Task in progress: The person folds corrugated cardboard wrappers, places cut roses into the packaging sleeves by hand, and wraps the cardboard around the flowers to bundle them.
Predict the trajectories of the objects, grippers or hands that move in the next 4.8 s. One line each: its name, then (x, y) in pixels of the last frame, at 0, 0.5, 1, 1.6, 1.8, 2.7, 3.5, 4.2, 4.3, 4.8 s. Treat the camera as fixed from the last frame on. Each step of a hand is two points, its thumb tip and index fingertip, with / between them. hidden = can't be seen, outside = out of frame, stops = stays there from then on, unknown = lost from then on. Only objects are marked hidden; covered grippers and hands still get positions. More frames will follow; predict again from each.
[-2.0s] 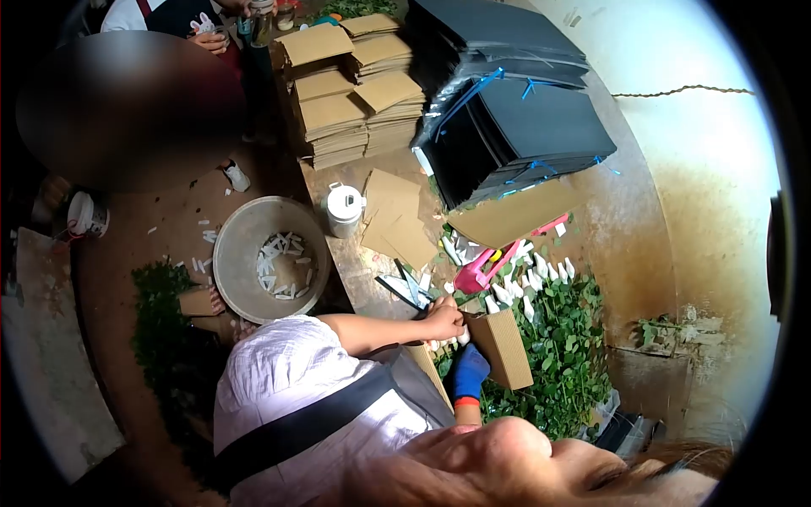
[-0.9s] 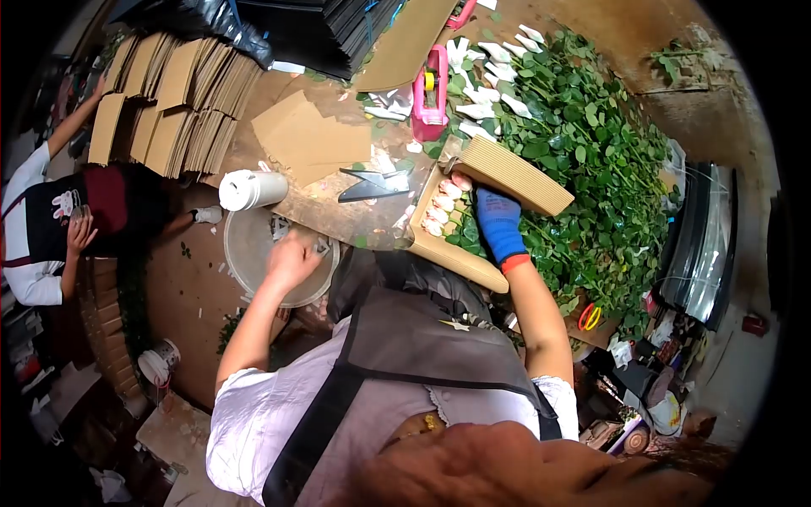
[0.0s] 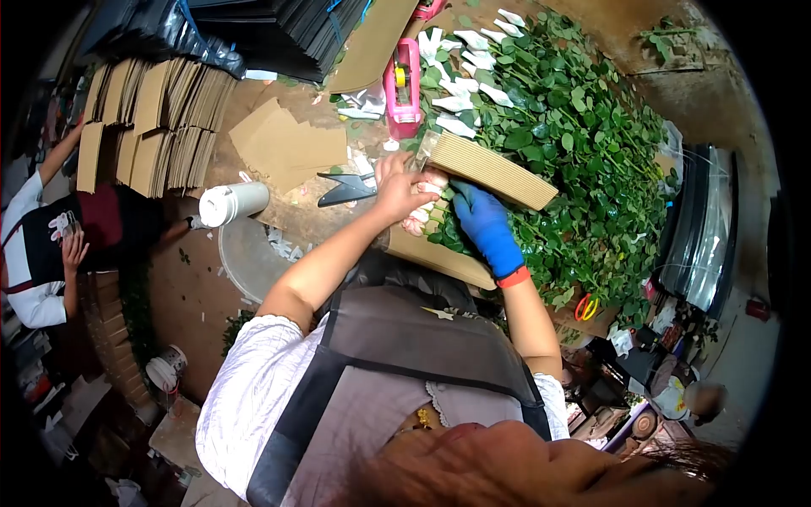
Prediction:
long corrugated cardboard sheet: (374, 44) (374, 44) (374, 44) (374, 44) (383, 9) (556, 120) (486, 159) (493, 141) (488, 151) (477, 154)
left hand: (433, 199)/(425, 182) (433, 198)/(424, 180) (395, 187)/(393, 175) (375, 98)/(351, 78) (387, 73)/(369, 59) (414, 200)/(405, 188) (441, 221)/(462, 198) (438, 235)/(450, 206) (446, 227)/(462, 199) (446, 222)/(459, 196)
right hand: (455, 197)/(456, 182) (453, 201)/(449, 182) (426, 240)/(439, 234) (424, 235)/(424, 231) (427, 235)/(427, 224) (507, 237)/(509, 224) (445, 237)/(441, 229) (407, 171)/(409, 139) (351, 186)/(341, 150) (334, 147)/(336, 142)

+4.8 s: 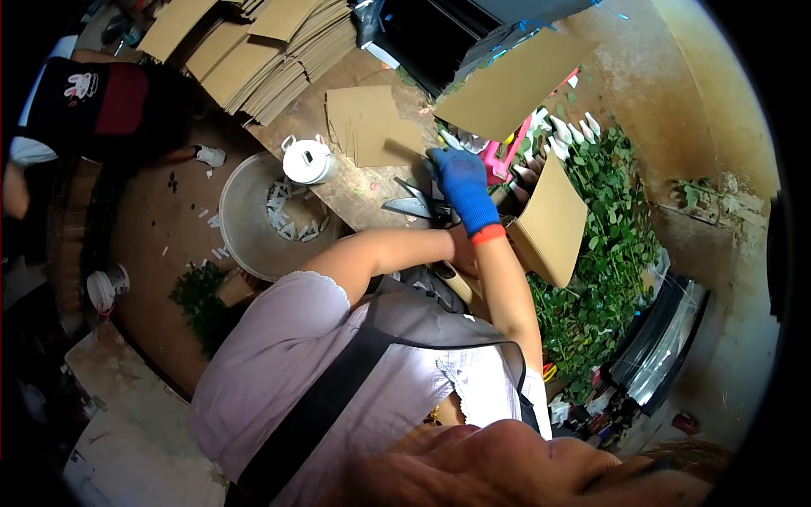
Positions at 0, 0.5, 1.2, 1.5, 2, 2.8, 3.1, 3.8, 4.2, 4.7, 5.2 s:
long corrugated cardboard sheet: (542, 231) (549, 236) (554, 250) (564, 257) (559, 257) (546, 271) (552, 256) (553, 253) (550, 257) stops
small cardboard insert: (408, 152) (492, 261) (488, 260) (487, 256) (490, 254) (492, 260) (495, 251) (498, 251) (496, 254) stops
long-stemmed rose: hidden hidden hidden (580, 269) (584, 245) (572, 282) (513, 316) (524, 303) (519, 323) (528, 331) (559, 335)
left hand: (489, 269)/(507, 253) (478, 271)/(502, 254) (474, 257)/(475, 252) (478, 264)/(482, 260) (479, 263)/(485, 259) (476, 279)/(499, 250) (471, 277)/(486, 262) (477, 272)/(488, 260) (475, 272)/(496, 265) (473, 268)/(486, 261) (471, 274)/(502, 255)
right hand: (434, 165)/(437, 162) (493, 276)/(491, 287) (490, 270)/(491, 277) (588, 272)/(608, 262) (581, 259)/(580, 252) (597, 330)/(601, 319) (535, 343)/(537, 333) (572, 327)/(578, 320) (562, 351)/(564, 352) (562, 358)/(573, 349) (568, 358)/(575, 352)

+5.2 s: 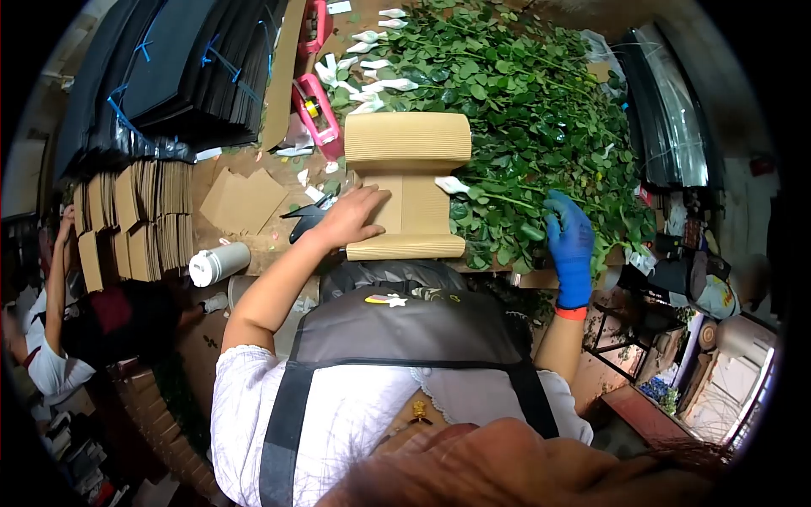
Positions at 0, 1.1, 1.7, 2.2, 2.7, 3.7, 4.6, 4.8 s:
long-stemmed rose: (513, 203) (455, 228) (449, 239) stops
long-stemmed rose: hidden (487, 66) (447, 201) (453, 221) (457, 220) (450, 218) stops
long-stemmed rose: hidden hidden hidden (490, 147) (549, 106) (456, 197) (451, 204) (451, 204)
long-stemmed rose: hidden (468, 93) (468, 93) (468, 93) (468, 93) (466, 75) (455, 191) (452, 188)
long-stemmed rose: hidden hidden hidden hidden hidden hidden (472, 64) (464, 48)
left hand: (381, 230)/(387, 191) (384, 218)/(389, 201) (383, 234)/(381, 203) (385, 233)/(390, 203) (385, 217)/(388, 208) (380, 205)/(380, 188) (385, 201)/(389, 181) (384, 199)/(385, 178)
right hand: (550, 215)/(551, 203) (494, 64)/(496, 57) (532, 195)/(530, 184) (513, 158)/(514, 151) (565, 138)/(564, 124) (517, 85)/(518, 73) (486, 73)/(489, 62) (487, 62)/(487, 52)

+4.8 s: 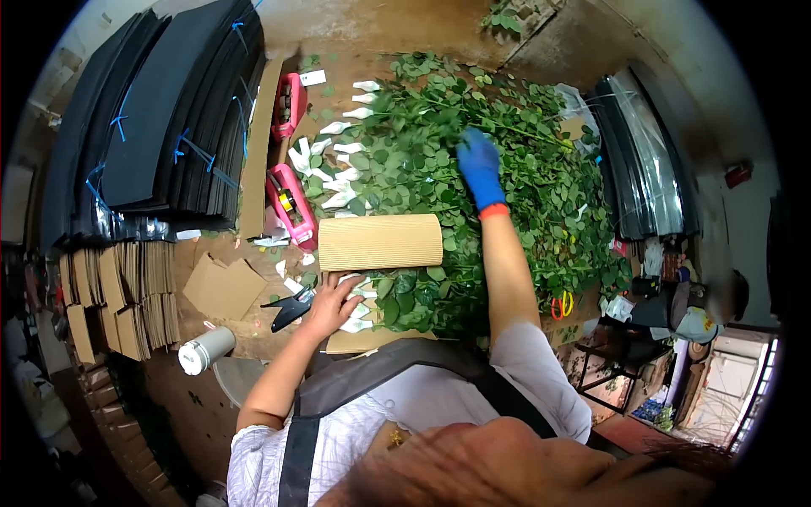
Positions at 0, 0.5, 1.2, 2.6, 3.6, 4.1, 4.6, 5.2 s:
long-stemmed rose: (437, 131) (446, 244) (427, 264) (427, 264) (408, 264) (402, 268) (404, 272) hidden
white mesh bud sleeves: hidden hidden hidden (357, 275) (351, 274) (322, 283) (310, 289) (315, 292)
left hand: (360, 299)/(360, 278) (360, 299)/(357, 275) (359, 297)/(357, 275) (360, 296)/(347, 279) (347, 274)/(340, 280) (328, 281)/(323, 288) (323, 289)/(316, 293) (331, 285)/(328, 295)
right hand: (460, 145)/(460, 134) (528, 264)/(521, 242) (454, 200)/(451, 190) (420, 311)/(416, 286) (380, 276)/(387, 266) (378, 283)/(386, 274) (377, 295)/(384, 273) (382, 278)/(382, 276)

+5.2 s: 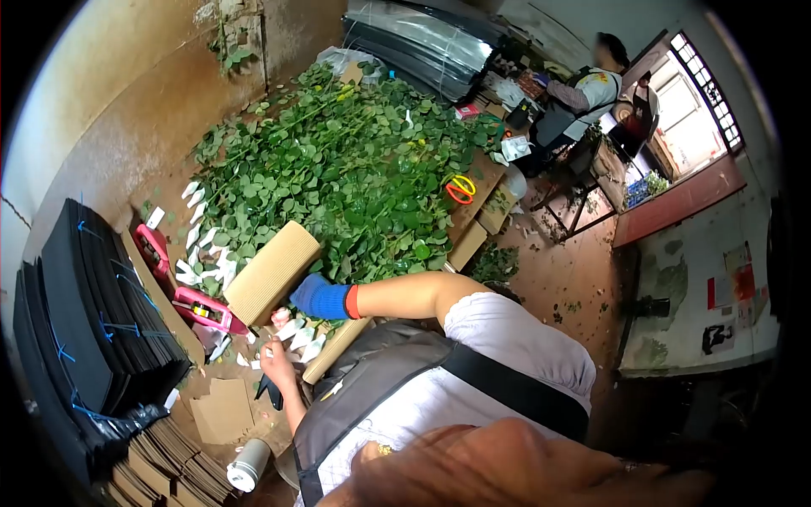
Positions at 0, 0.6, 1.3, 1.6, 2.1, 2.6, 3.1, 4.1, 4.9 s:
white mesh bud sleeves: (270, 352) (279, 377) (291, 369) (304, 366) (293, 433) hidden hidden hidden hidden
left hand: (273, 337)/(280, 346) (273, 368)/(272, 371) (299, 362)/(286, 365) (304, 350)/(307, 353) (295, 430)/(294, 434) (316, 351)/(285, 346) (319, 353)/(304, 354) (316, 347)/(287, 337) (309, 341)/(289, 336)
right hand: (305, 301)/(306, 300) (306, 322)/(303, 307) (317, 339)/(316, 326) (324, 336)/(324, 326) (325, 329)/(327, 324) (318, 336)/(322, 327) (316, 333)/(316, 322) (310, 328)/(311, 321) (301, 323)/(302, 315)

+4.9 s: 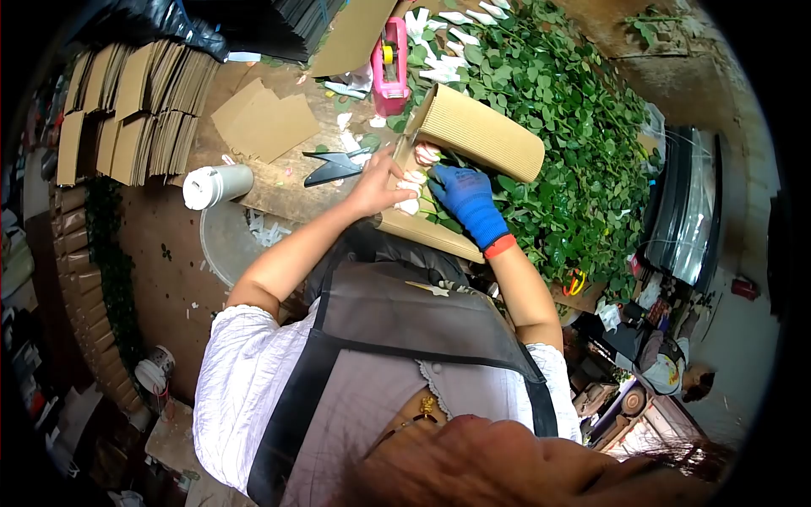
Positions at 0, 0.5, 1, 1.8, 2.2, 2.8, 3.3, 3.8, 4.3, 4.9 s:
long corrugated cardboard sheet: (479, 137) (479, 137) (479, 137) (479, 137) (476, 133) (428, 214) (437, 201) (463, 185) (429, 234) (422, 229)
small cardboard insert: (284, 125) (284, 125) (284, 125) (284, 125) (284, 125) (284, 125) (284, 125) (275, 125) (366, 144) (412, 183)
left hand: (410, 196)/(406, 170) (419, 184)/(413, 168) (418, 181)/(409, 148) (421, 169)/(412, 155) (419, 167)/(412, 150) (408, 172)/(398, 165) (422, 210)/(456, 183) (435, 195)/(459, 177) (434, 216)/(451, 190) (401, 174)/(411, 160)
right hand: (432, 183)/(439, 179) (442, 178)/(452, 166) (436, 173)/(441, 168) (437, 175)/(435, 158) (546, 169)/(541, 154) (448, 217)/(455, 179) (421, 243)/(419, 211) (276, 127)/(257, 106) (378, 152)/(385, 145) (436, 193)/(444, 205)

